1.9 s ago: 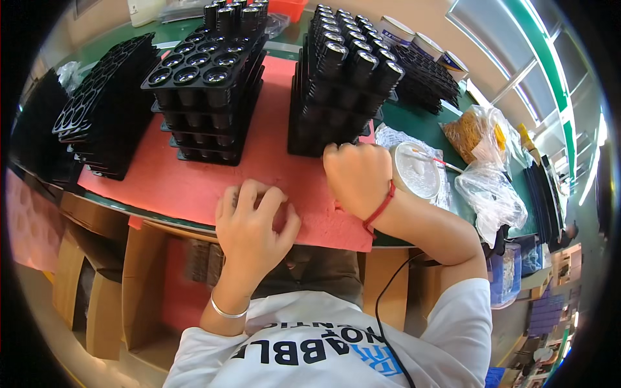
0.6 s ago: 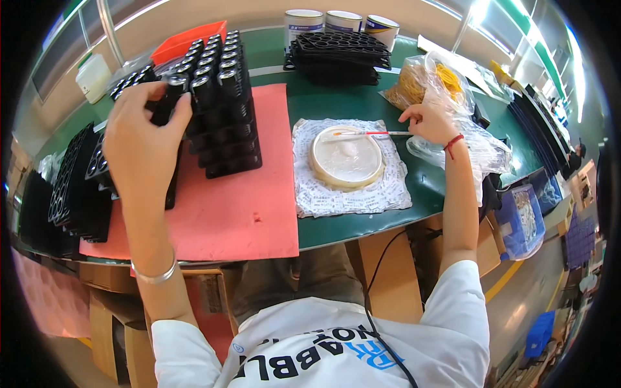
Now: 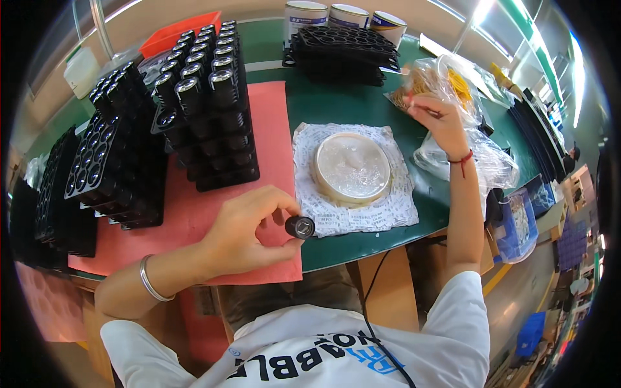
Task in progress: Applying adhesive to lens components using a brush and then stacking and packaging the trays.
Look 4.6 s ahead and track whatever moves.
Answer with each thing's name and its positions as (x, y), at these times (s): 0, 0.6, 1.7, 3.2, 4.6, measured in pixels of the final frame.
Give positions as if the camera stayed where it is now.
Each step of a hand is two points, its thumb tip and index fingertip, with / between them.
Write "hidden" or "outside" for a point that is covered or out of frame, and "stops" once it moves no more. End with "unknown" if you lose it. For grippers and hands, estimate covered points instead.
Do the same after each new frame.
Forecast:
red-handled brush: (419, 107) (386, 77) (415, 119) (408, 123) (387, 150)
black cylindrical lens component: (300, 227) (292, 223) (275, 202) (267, 189) (276, 186)
left hand: (294, 241)/(296, 215) (287, 235)/(283, 210) (275, 212)/(269, 191) (267, 198)/(261, 186) (271, 199)/(274, 182)
right hand: (412, 113)/(408, 107) (430, 101)/(416, 92) (462, 89)/(447, 92) (458, 93)/(445, 97) (438, 114)/(431, 121)

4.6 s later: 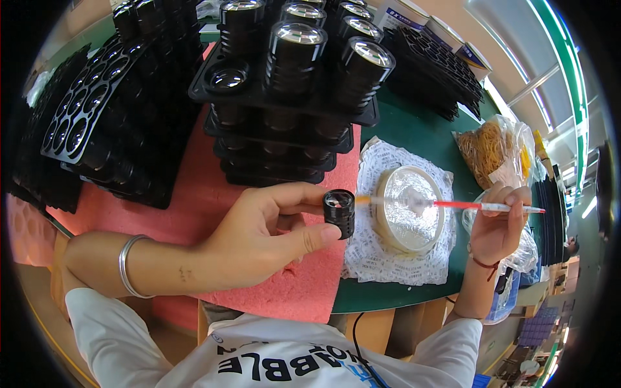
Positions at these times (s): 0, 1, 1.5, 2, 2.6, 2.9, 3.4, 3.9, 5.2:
red-handled brush: (452, 205) (451, 211) (475, 171) (478, 155) (485, 156) (486, 155) (493, 160) (484, 176) (456, 194)
black cylindrical lens component: (339, 213) (339, 219) (356, 351) (102, 26) (113, 33) (114, 30) (111, 31) stops
black cylindrical lens component: (241, 26) (241, 26) (241, 26) (241, 26) (241, 26) (241, 26) (222, 25) (345, 229) (347, 198)
left hand: (335, 237)/(337, 207) (336, 244)/(337, 213) (330, 338)/(356, 328) (102, 32)/(98, 32) (115, 38)/(94, 51) (109, 37)/(89, 48) (213, 45)/(196, 18) (350, 252)/(363, 226) (351, 217)/(349, 198)
right hand: (521, 202)/(510, 204) (523, 205)/(513, 205) (530, 180)/(524, 180) (530, 174)/(528, 166) (534, 182)/(533, 166) (536, 181)/(535, 166) (544, 186)/(538, 173) (548, 191)/(537, 185) (526, 203)/(509, 200)

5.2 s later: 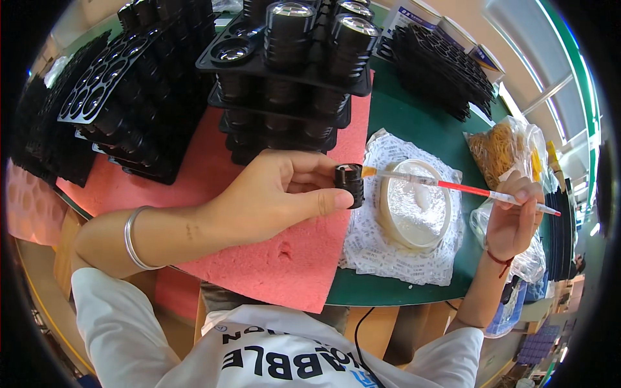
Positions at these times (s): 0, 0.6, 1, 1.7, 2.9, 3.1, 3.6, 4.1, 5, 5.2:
red-handled brush: (462, 188) (456, 200) (460, 192) (478, 182) (491, 174) (495, 181) (477, 174) (462, 183) (467, 171) (469, 192)
black cylindrical lens component: (349, 185) (347, 194) (348, 195) (68, 35) hidden hidden hidden hidden hidden hidden
black cylindrical lens component: (255, 10) (255, 10) (255, 10) (255, 10) outside outside (349, 206) (357, 185) (356, 189) (357, 190)
left hand: (350, 200)/(350, 184) (352, 212)/(344, 194) (349, 215)/(349, 194) (101, 59)/(75, 23) (233, 5)/outside outside (353, 235)/(352, 206) (360, 204)/(354, 190) (358, 209)/(362, 192) (360, 212)/(356, 195)
right hand: (535, 200)/(517, 196) (537, 203)/(520, 202) (534, 190)/(517, 190) (537, 191)/(522, 189) (539, 187)/(527, 180) (541, 191)/(528, 182) (543, 183)/(535, 166) (531, 194)/(527, 185) (527, 181)/(524, 177) (537, 191)/(532, 187)

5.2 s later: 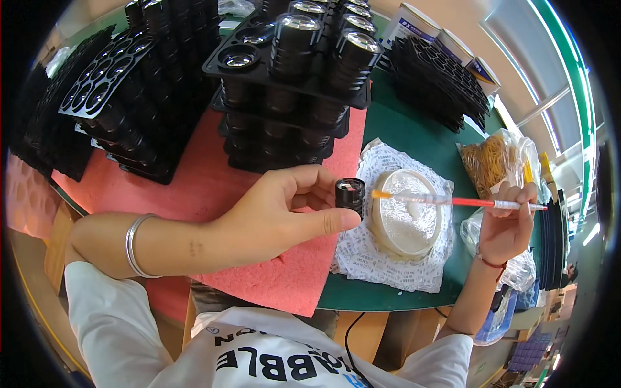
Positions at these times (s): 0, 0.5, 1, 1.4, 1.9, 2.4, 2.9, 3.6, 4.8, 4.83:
red-handled brush: (460, 202) (453, 205) (461, 194) (452, 207) (457, 193) (470, 181) (472, 171) (478, 168) (473, 204) (472, 205)
black cylindrical lens component: (350, 198) (350, 201) (351, 199) (351, 202) (353, 203) (280, 293) (139, 17) hidden hidden hidden
black cylindrical lens component: (295, 46) (295, 46) (295, 46) (295, 46) (295, 46) (295, 46) (295, 46) (295, 46) (337, 211) (339, 209)
left hand: (353, 219)/(349, 202) (355, 225)/(347, 206) (351, 219)/(353, 198) (348, 231)/(349, 205) (350, 223)/(355, 201) (268, 275)/(259, 239) (143, 31)/(127, 30) (242, 62)/(225, 7) (332, 228)/(337, 206) (335, 226)/(338, 206)
right hand: (527, 201)/(522, 198) (523, 207)/(516, 201) (526, 200)/(520, 196) (523, 207)/(517, 202) (520, 196)/(514, 194) (524, 188)/(521, 187) (525, 185)/(521, 182) (532, 188)/(528, 179) (544, 202)/(527, 204) (544, 203)/(528, 205)

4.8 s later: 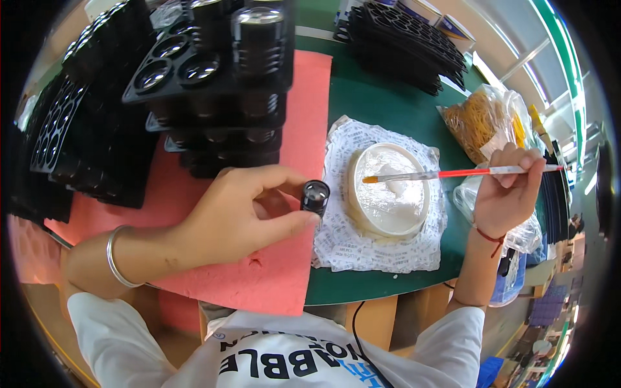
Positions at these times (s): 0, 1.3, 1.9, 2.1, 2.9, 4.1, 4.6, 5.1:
red-handled brush: (460, 173) (449, 170) (442, 180) (448, 168) (457, 147) (471, 140) (489, 181) (452, 161)
black cylindrical lens component: (314, 198) (324, 188) (325, 195) (330, 200) (50, 55) hidden hidden hidden
black cylindrical lens component: (211, 22) (211, 22) (211, 22) (211, 22) (211, 22) (214, 22) (240, 212) (302, 200)
left hand: (306, 220)/(309, 197) (316, 209)/(320, 191) (318, 218)/(318, 198) (314, 226)/(323, 200) unknown
right hand: (542, 163)/(524, 166) (527, 172)/(514, 170) (524, 170)/(512, 171) (524, 160)/(512, 164) (523, 150)/(515, 152) (526, 151)/(512, 144) (532, 179)/(505, 180) (538, 154)/(521, 159)

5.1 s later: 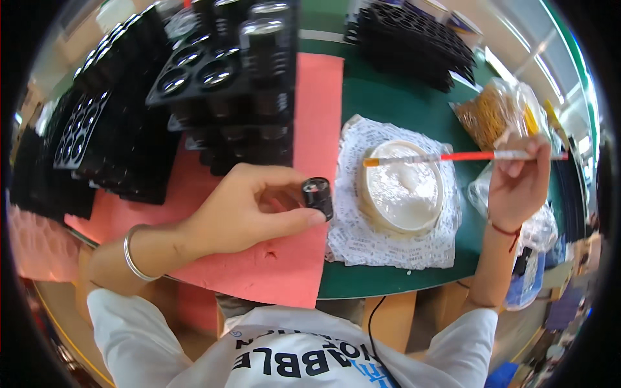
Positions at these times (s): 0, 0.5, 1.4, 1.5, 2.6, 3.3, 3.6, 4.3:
red-handled brush: (464, 156) (445, 174) (455, 176) (452, 175) (452, 159) (461, 135) (460, 132) (467, 136)
black cylindrical lens component: (317, 198) (323, 188) (325, 192) (325, 192) (322, 195) (86, 86) (98, 84) (77, 99)
black cylindrical lens component: (264, 48) (264, 48) (264, 48) (264, 48) (264, 48) (264, 48) (264, 48) (282, 52)
left hand: (310, 220)/(317, 197) (321, 212)/(321, 201) (324, 213)/(327, 200) (324, 212)/(326, 200) (317, 213)/(327, 196) (90, 95)/(78, 97) (104, 96)/(87, 102) (274, 76)/(219, 51)
right hand: (549, 145)/(533, 151) (539, 164)/(527, 169) (540, 177)/(527, 170) (539, 178)/(526, 171) (522, 164)/(508, 157) (522, 148)/(512, 143) stops

